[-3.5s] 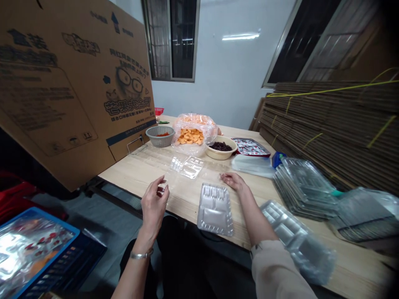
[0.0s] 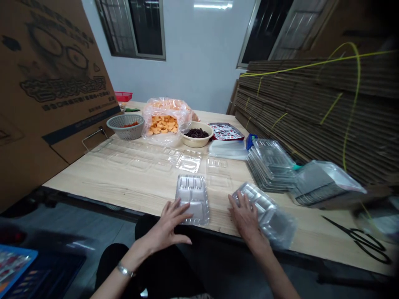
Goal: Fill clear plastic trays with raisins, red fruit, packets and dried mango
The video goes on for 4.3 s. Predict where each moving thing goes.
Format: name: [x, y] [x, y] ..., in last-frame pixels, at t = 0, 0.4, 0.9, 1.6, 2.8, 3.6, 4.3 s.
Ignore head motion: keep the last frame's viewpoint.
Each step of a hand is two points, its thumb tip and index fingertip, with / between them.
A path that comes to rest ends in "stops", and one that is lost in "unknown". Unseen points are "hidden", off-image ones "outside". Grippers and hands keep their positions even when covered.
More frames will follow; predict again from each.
stack of clear plastic trays: [192, 199] [194, 202] [193, 208] [193, 206] [182, 203] stops
left hand: [190, 241]/[194, 214] [185, 230]/[193, 217] [181, 241]/[188, 226] [175, 178]/[182, 171] [172, 199]/[169, 190] [168, 192]/[168, 186] [168, 192]/[168, 185]
right hand: [234, 208]/[230, 198] [205, 174]/[204, 166] [182, 177]/[183, 178] [215, 185]/[210, 181] [190, 207]/[196, 195] [220, 160]/[222, 156] [219, 157]/[220, 153]

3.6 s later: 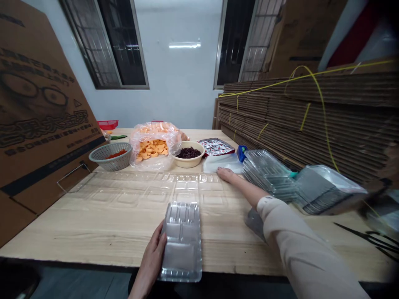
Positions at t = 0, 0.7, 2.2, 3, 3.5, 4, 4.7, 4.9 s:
stack of clear plastic trays: [182, 241] [183, 238] [152, 277] [166, 258] [198, 257] [206, 240] [191, 260] [185, 275]
wrapped stack of clear plastic trays: [257, 224] [257, 224] [257, 224] [257, 224] [305, 241] [325, 254] stops
left hand: [166, 232]/[165, 222] [166, 231]/[166, 221] [133, 268]/[136, 250] [148, 258]/[145, 243] [183, 257]/[177, 238] [187, 247]/[180, 228] [190, 263]/[189, 239] [194, 264]/[195, 254]
right hand: [217, 178]/[218, 174] [216, 176]/[216, 171] [164, 211]/[159, 201] [239, 232]/[238, 219] [292, 256]/[274, 234] [224, 253]/[218, 235] [197, 264]/[191, 227] [201, 267]/[187, 245]

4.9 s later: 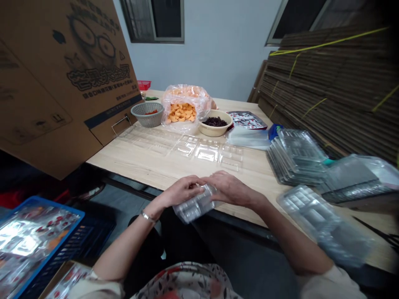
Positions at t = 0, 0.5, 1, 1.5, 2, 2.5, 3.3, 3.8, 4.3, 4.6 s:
stack of clear plastic trays: [196, 203] [189, 185] [201, 204] [198, 199] [196, 198] [193, 195] [206, 195] [196, 195] [195, 193] [191, 190]
clear plastic tray: hidden hidden hidden hidden hidden [205, 192] [218, 192] [241, 199] [258, 200] [253, 206]
left hand: [206, 191]/[207, 188] [191, 187]/[184, 182] [197, 181]/[202, 190] [208, 191]/[198, 180] [207, 192]/[196, 178] [200, 185]/[191, 175] [217, 188]/[204, 170] [202, 185]/[192, 171] [194, 181]/[185, 168] [186, 179]/[181, 168]
right hand: [209, 199]/[201, 184] [197, 196]/[199, 195] [198, 186]/[202, 198] [203, 185]/[203, 194] [203, 185]/[203, 192] [209, 183]/[209, 190] [229, 195]/[231, 183] [253, 202]/[259, 189] [275, 201]/[283, 194] [258, 211]/[252, 209]

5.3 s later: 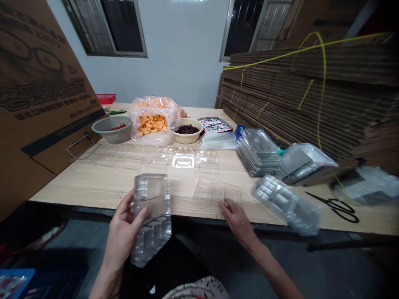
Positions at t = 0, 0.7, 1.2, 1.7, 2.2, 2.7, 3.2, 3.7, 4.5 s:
stack of clear plastic trays: [152, 218] [149, 234] [153, 203] [157, 195] [169, 200] [177, 202] [179, 204] [178, 211] [171, 211]
clear plastic tray: [217, 194] [228, 166] [230, 163] stops
clear plastic tray: hidden hidden hidden hidden hidden hidden hidden [186, 204] [214, 195]
left hand: [147, 204]/[136, 189] [148, 224]/[140, 204] [154, 223]/[149, 193] [157, 220]/[175, 211] [159, 194]/[158, 195] [180, 196]/[172, 185] [180, 192]/[178, 186] [182, 198]/[176, 189] [174, 198]/[167, 191]
right hand: [226, 210]/[219, 203] [226, 172]/[222, 171] [194, 166]/[190, 170] [184, 188]/[183, 179] [184, 223]/[181, 219] [176, 201]/[177, 199] [183, 194]/[184, 201] [186, 196]/[188, 202] [201, 216]/[203, 197]

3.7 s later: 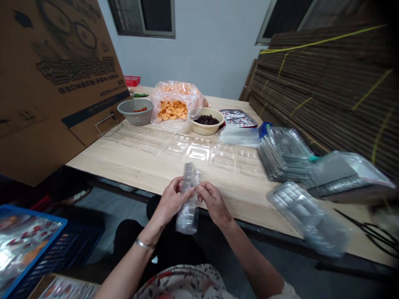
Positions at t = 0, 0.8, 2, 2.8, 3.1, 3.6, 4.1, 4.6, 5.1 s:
stack of clear plastic trays: [188, 199] [182, 198] [201, 206] [196, 203] [196, 203] [180, 197] [175, 197] [186, 201] [184, 201]
clear plastic tray: [198, 194] [225, 191] [251, 198] stops
clear plastic tray: hidden hidden hidden hidden hidden [205, 198] [219, 186] [221, 191] [221, 191]
left hand: [195, 187]/[188, 178] [187, 186]/[180, 178] [214, 204]/[204, 186] [204, 194]/[199, 184] [204, 195]/[198, 183] [187, 187]/[180, 177] [181, 186]/[175, 176] [197, 195]/[189, 181] [194, 196]/[187, 182]
right hand: [199, 186]/[199, 193] [209, 208]/[213, 191] [210, 188]/[207, 194] [206, 184]/[203, 190] [203, 184]/[201, 190] [219, 178]/[219, 186] [196, 205]/[199, 190] [198, 188]/[195, 190] [192, 182]/[190, 189]

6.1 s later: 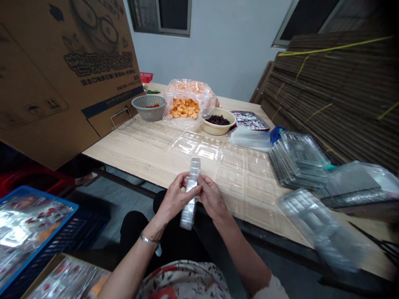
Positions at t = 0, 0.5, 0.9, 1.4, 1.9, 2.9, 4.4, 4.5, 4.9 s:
stack of clear plastic trays: [191, 194] [189, 193] [177, 185] [166, 184] [166, 188] [169, 196] [128, 195] [131, 195] [141, 199]
clear plastic tray: hidden hidden [195, 185] [202, 179] [203, 179] [198, 183] stops
clear plastic tray: hidden hidden hidden hidden hidden [178, 188] [172, 172] [171, 173] [164, 176]
left hand: [199, 186]/[194, 175] [197, 182]/[192, 174] [181, 173]/[177, 167] [169, 173]/[165, 167] [170, 176]/[166, 169] [175, 183]/[171, 175] [131, 183]/[127, 176] [134, 184]/[131, 176] [149, 188]/[146, 176]
right hand: [199, 176]/[194, 179] [197, 175]/[196, 182] [205, 167]/[204, 172] [192, 195]/[195, 181] [187, 183]/[188, 177] [181, 176]/[180, 184] [160, 182]/[163, 173] [158, 179]/[159, 173] [143, 179]/[141, 182]

